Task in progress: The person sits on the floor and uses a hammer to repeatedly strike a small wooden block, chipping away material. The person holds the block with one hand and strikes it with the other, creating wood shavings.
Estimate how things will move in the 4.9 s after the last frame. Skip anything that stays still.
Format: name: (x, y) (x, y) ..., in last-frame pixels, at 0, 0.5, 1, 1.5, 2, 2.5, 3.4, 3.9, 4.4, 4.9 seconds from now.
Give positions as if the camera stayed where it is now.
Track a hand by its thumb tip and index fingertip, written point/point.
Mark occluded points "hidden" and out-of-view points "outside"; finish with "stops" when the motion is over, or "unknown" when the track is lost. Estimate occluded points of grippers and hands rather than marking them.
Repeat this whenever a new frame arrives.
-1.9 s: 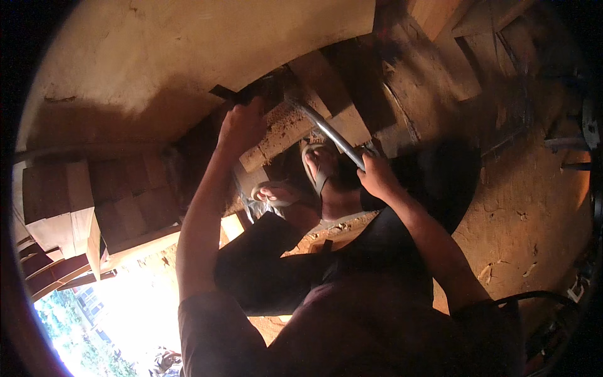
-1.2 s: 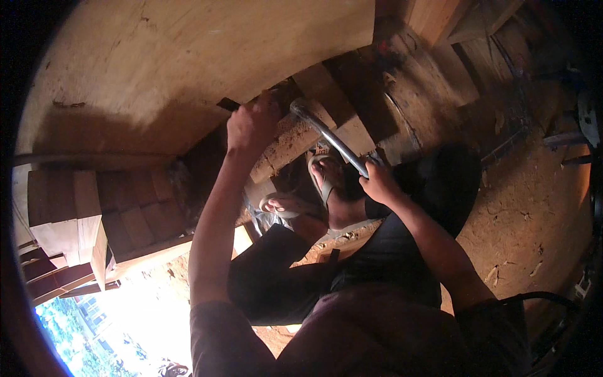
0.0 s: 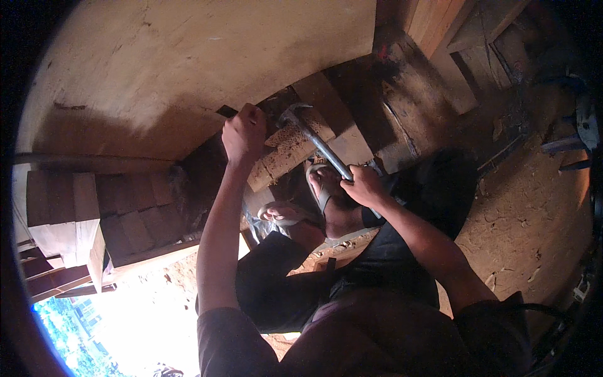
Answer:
wooden-handled chisel: (262, 141) (264, 145) (264, 145) (264, 146) (265, 146) (272, 145) (285, 144) (287, 148) (282, 145) (282, 139)
left hand: (258, 110)/(256, 113) (259, 109)/(256, 113) (260, 110)/(256, 114) (261, 110)/(258, 112) (238, 138)/(226, 136) (257, 149)/(245, 146) (257, 147)/(252, 146) (258, 147)/(251, 145) (256, 145)/(248, 143) (258, 142)/(260, 143)
right hand: (343, 182)/(350, 178) (342, 178)/(349, 160) (339, 172)/(345, 155) (339, 175)/(345, 154) (344, 159)/(351, 137) (233, 146)/(231, 128) (273, 145)/(274, 142) (276, 149)/(275, 147) (271, 145)/(269, 141) (262, 141)/(259, 123)

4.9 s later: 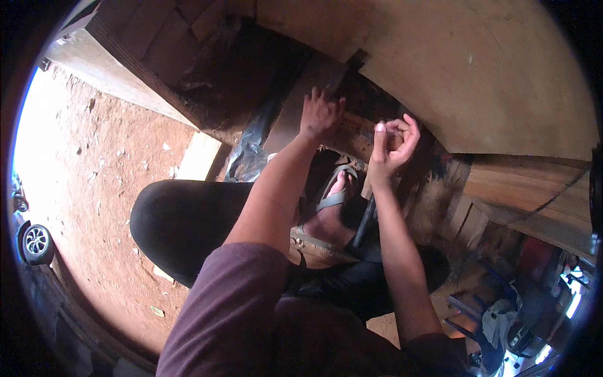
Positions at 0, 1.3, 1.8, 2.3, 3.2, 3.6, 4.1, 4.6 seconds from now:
wooden-handled chisel: (386, 140) (382, 139) (381, 139) (383, 136) (377, 128) (377, 134) (393, 133) (386, 137)
right hand: (384, 126)/(401, 117) (373, 118)/(374, 127) (368, 124)/(371, 127) (377, 122)/(399, 120) (363, 131)/(373, 134) (358, 126)/(394, 120) (391, 114)/(394, 120) (386, 128)/(393, 120)

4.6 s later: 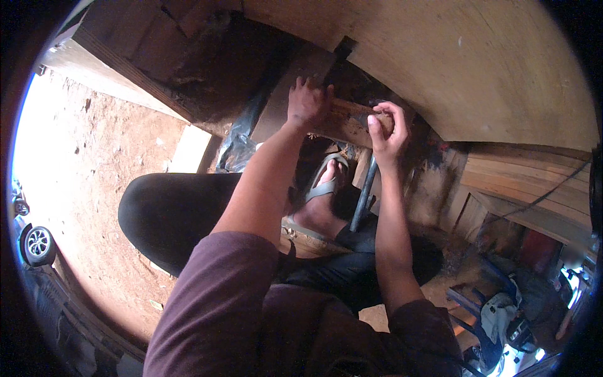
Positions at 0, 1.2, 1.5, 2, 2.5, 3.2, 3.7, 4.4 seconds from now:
wooden-handled chisel: (374, 123) (369, 132) (356, 138) (354, 143) (349, 133) (347, 114) (364, 127) (361, 117)
right hand: (373, 115)/(380, 106) (356, 120)/(375, 103) (352, 143)/(357, 142) (348, 139)/(357, 137) (344, 133)/(352, 120) (354, 122)/(356, 120) (373, 139)/(368, 125) (364, 120)/(364, 116)

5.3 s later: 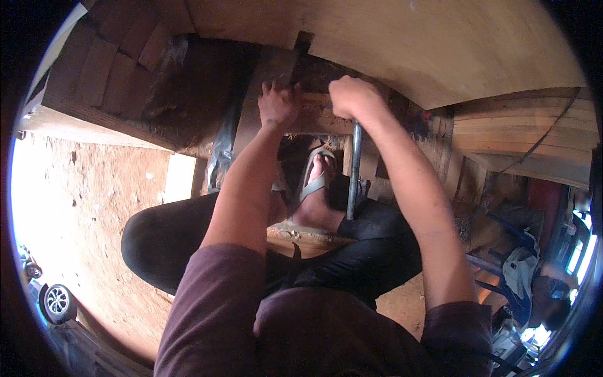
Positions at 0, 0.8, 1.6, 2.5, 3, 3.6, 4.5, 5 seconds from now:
wooden-handled chisel: (339, 107) (343, 109) (339, 118) (343, 122) (344, 117) (346, 110) (340, 116) (337, 120)
right hand: (344, 106)/(341, 100) (345, 114)/(350, 105) (344, 125)/(341, 107) (343, 130)/(340, 115) (313, 95)/(313, 92) (345, 117)/(345, 101) (341, 124)/(342, 109) (327, 98)/(327, 92)

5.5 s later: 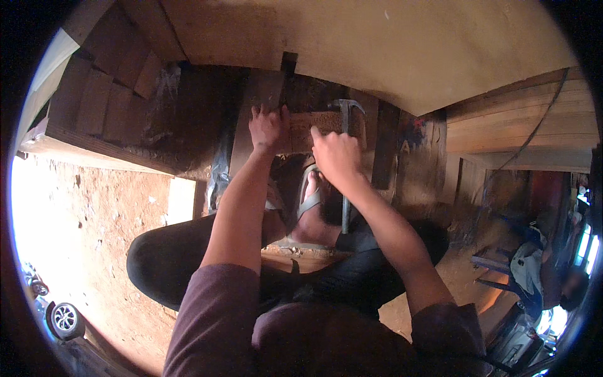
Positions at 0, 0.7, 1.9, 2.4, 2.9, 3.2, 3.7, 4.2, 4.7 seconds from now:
wooden-handled chisel: (322, 141) (336, 122) (335, 139) (335, 150) (372, 142) (396, 156) (393, 174) (388, 176) (385, 180)
left hand: (285, 110)/(273, 112) (286, 108)/(273, 108) (286, 109)/(276, 107) (285, 109)/(275, 109) (281, 111)/(271, 108) (275, 110)/(265, 96) (292, 149)/(288, 129) (299, 142)/(295, 123) (299, 144)/(294, 123)
right hand: (320, 148)/(318, 132) (322, 117)/(335, 117) (338, 151)/(342, 132) (339, 161)/(341, 145) (391, 159)/(388, 149) (410, 184)/(413, 176) (397, 182)/(401, 179) (390, 184)/(396, 180) (390, 183)/(394, 179)

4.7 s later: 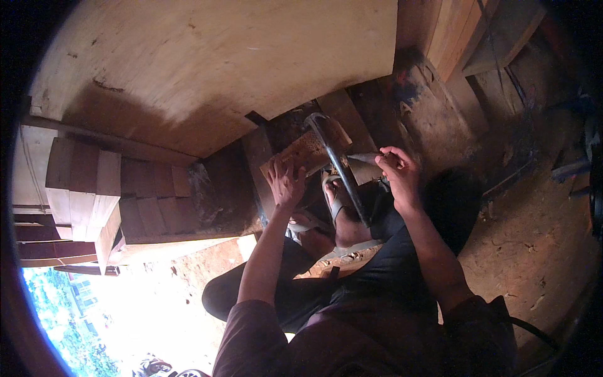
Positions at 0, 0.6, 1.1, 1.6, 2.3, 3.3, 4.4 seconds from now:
metal claw hammer: (339, 167) (339, 167) (339, 167) (339, 167) (339, 167) (351, 160) (381, 156)
wooden-handled chisel: (373, 158) (376, 160) (380, 154) (345, 174) (345, 208) (309, 202) (278, 163)
left hand: (302, 170)/(291, 157) (306, 174)/(290, 156) (309, 176)/(290, 158) (311, 189)/(290, 171) (346, 211)/(333, 190) (318, 201)/(312, 200) (291, 151)/(289, 156)
right hand: (379, 158)/(382, 151) (382, 158)/(385, 151) (388, 158)/(391, 150) (359, 182)/(361, 174) (340, 213)/(341, 205) (362, 191)/(363, 191) (375, 179)/(376, 180)

